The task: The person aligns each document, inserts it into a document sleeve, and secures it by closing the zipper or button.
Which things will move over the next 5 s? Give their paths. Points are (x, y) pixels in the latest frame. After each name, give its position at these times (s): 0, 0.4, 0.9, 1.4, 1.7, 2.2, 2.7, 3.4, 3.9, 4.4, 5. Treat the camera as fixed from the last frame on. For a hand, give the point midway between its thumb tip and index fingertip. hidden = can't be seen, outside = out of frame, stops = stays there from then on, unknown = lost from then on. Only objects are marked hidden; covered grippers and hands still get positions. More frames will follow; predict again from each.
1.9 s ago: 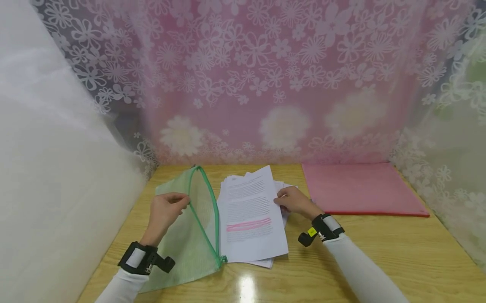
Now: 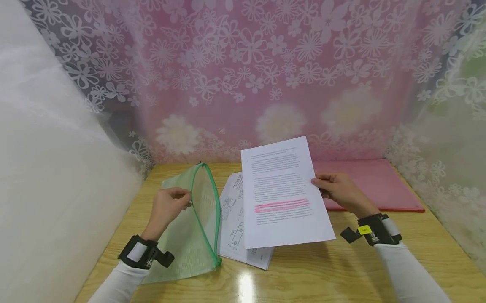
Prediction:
text sheet with pink highlighting: (283, 193) (276, 194) (266, 200) (259, 206) (257, 207) (255, 205) (252, 201) (248, 200) (251, 196) (251, 194) (247, 192)
left hand: (194, 194) (196, 194) (201, 192) (203, 192) (206, 195) (211, 196) (210, 195) (211, 196) (206, 194) stops
right hand: (313, 180) (307, 181) (297, 186) (289, 189) (287, 190) (285, 188) (282, 185) (279, 183) (281, 180) (282, 177) (277, 177)

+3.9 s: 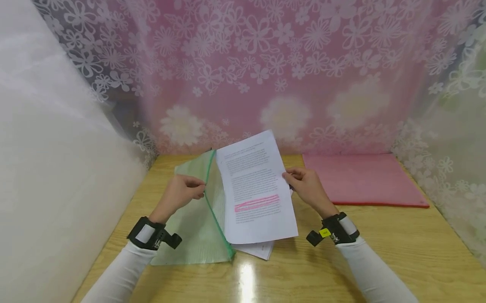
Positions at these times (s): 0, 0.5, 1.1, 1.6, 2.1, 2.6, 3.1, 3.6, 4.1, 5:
green mesh zipper sleeve: (194, 212) (195, 212) (193, 211) (194, 208) (194, 208) (192, 213) (195, 213) (200, 211) (201, 211) (206, 211)
text sheet with pink highlighting: (254, 189) (254, 187) (250, 184) (255, 182) (248, 183) (240, 189) (240, 193) (238, 194) (236, 195) (233, 195)
left hand: (209, 186) (210, 186) (210, 185) (205, 185) (208, 184) (211, 183) (214, 182) (219, 182) (221, 182) (226, 181)
right hand: (285, 173) (286, 170) (280, 170) (285, 167) (281, 169) (274, 176) (272, 180) (269, 182) (268, 183) (265, 184)

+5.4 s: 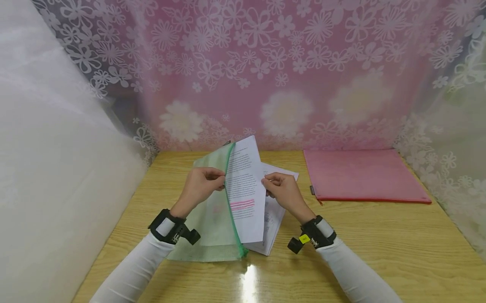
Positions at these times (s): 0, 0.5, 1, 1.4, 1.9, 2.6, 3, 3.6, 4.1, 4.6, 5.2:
green mesh zipper sleeve: (209, 207) (210, 207) (211, 207) (212, 207) (213, 207) (217, 207) (218, 207) (221, 208) (220, 210) (218, 212) (216, 211)
text sheet with pink highlighting: (233, 191) (232, 192) (230, 193) (229, 193) (228, 194) (226, 195) (224, 196) (218, 200) (215, 203) stops
left hand: (228, 177) (229, 177) (230, 177) (231, 177) (233, 178) (238, 179) (240, 179) (242, 180) (241, 182) stops
right hand: (265, 181) (264, 181) (262, 182) (261, 182) (260, 182) (257, 183) (255, 186) (247, 190) (244, 191) (245, 195) (247, 197)

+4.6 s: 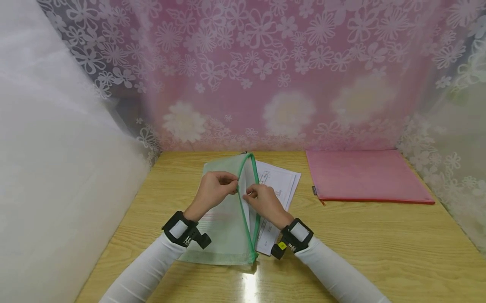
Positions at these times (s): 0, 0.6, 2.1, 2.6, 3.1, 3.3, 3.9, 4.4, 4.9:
green mesh zipper sleeve: (221, 211) (219, 211) (193, 208) (191, 207) stops
text sheet with pink highlighting: (218, 205) (216, 205) (190, 203) (188, 202) stops
stack of technical drawings: (267, 224) (267, 224) (267, 224) (267, 224) (267, 224) (267, 224) (247, 203) (238, 203) (232, 204)
left hand: (241, 181) (240, 181) (207, 175) (201, 173) stops
right hand: (247, 195) (249, 197) (305, 211) (305, 214) (297, 200) (295, 196) (285, 198) (279, 196) (271, 195)

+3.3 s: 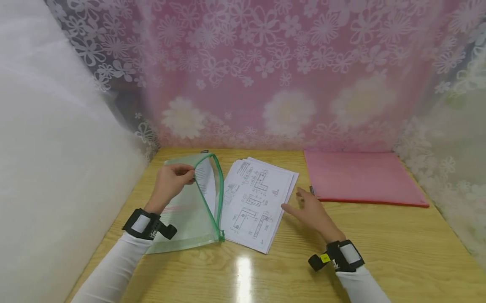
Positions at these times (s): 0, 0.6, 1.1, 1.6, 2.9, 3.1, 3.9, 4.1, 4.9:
stack of technical drawings: (257, 201) (256, 201) (250, 203) (245, 202) (247, 201) (246, 204) (282, 185) (287, 174) (301, 174)
right hand: (294, 195) (284, 197) (278, 195) (270, 193) (273, 191) (272, 200) (295, 161) (294, 151) (315, 152)

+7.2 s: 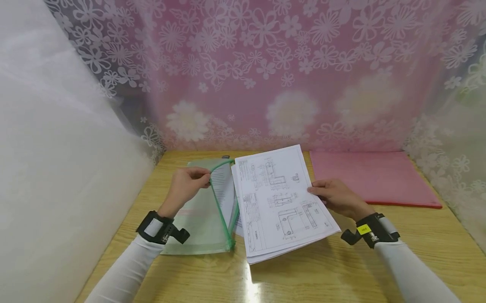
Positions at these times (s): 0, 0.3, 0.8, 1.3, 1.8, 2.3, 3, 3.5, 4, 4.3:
stack of technical drawings: (280, 201) (274, 207) (271, 198) (268, 193) (268, 194) (265, 207) (267, 213) (266, 210) (264, 195) (260, 193)
left hand: (215, 175) (218, 175) (224, 179) (229, 183) (227, 186) stops
right hand: (308, 191) (300, 194) (298, 187) (298, 181) (298, 180) (292, 189) (291, 204) (294, 202) (293, 190) (290, 187)

